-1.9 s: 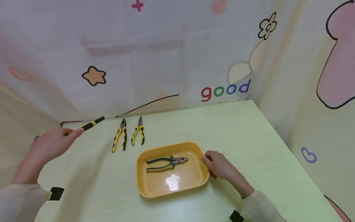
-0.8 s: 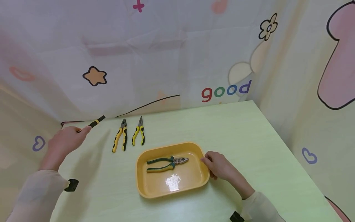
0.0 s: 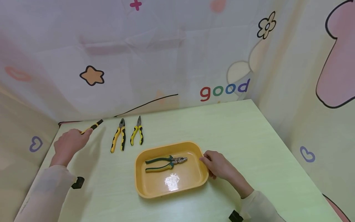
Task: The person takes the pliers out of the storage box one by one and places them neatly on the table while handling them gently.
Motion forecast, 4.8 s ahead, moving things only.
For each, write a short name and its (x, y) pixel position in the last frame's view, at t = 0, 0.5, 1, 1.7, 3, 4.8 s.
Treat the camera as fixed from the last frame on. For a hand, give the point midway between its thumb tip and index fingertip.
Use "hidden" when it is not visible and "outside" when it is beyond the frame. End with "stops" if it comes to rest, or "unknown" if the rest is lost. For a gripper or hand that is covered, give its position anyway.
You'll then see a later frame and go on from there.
yellow and black pliers: (93, 127) (95, 128) (98, 128) (99, 128) (100, 127) (101, 130)
left hand: (96, 134) (98, 135) (101, 135) (102, 135) (104, 136) (106, 139)

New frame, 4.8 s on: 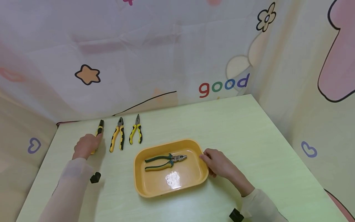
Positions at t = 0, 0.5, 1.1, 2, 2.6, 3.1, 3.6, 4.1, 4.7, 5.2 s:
left hand: (105, 139) (106, 140) (110, 141) (112, 143) (112, 143) (110, 143) (105, 140) (111, 131) (128, 128) (139, 134)

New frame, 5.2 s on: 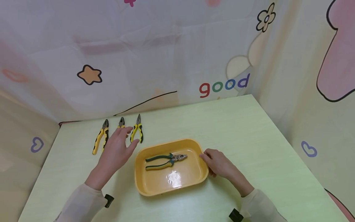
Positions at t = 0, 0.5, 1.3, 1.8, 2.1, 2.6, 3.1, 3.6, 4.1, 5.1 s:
left hand: (140, 133) (155, 144) (167, 158) (166, 159) (165, 158) (165, 157) (166, 160) (167, 159) (166, 163) (167, 163)

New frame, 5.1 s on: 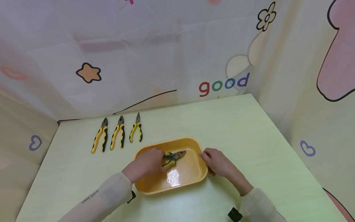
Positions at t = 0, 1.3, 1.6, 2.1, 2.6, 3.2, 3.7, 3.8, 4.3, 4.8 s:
green and yellow pliers: (170, 158) (176, 152) (178, 151) (181, 150) (181, 149) (178, 148) (177, 149) (178, 150) (176, 150) (173, 147)
left hand: (166, 162) (172, 152) (174, 150) (176, 149) (177, 148) (176, 149) (175, 151) (175, 151) (174, 150) (172, 150)

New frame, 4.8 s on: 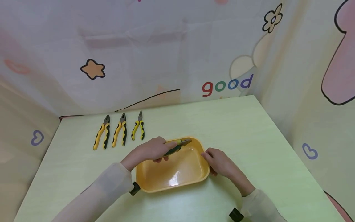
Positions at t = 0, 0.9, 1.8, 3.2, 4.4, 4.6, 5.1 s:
green and yellow pliers: (176, 146) (163, 135) (149, 127) (126, 121) (98, 120) (95, 120) (82, 122)
left hand: (174, 149) (164, 138) (151, 131) (131, 124) (104, 122) (101, 122) (89, 124)

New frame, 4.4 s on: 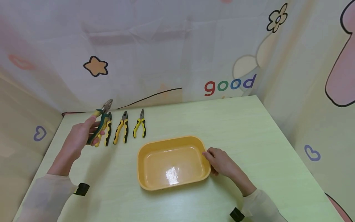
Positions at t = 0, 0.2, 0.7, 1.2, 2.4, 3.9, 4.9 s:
green and yellow pliers: (100, 117) (97, 117) (85, 119) (75, 120) (72, 127) (82, 125) (82, 126)
left hand: (106, 120) (103, 120) (92, 121) (84, 126) (80, 131) (90, 130) (89, 132)

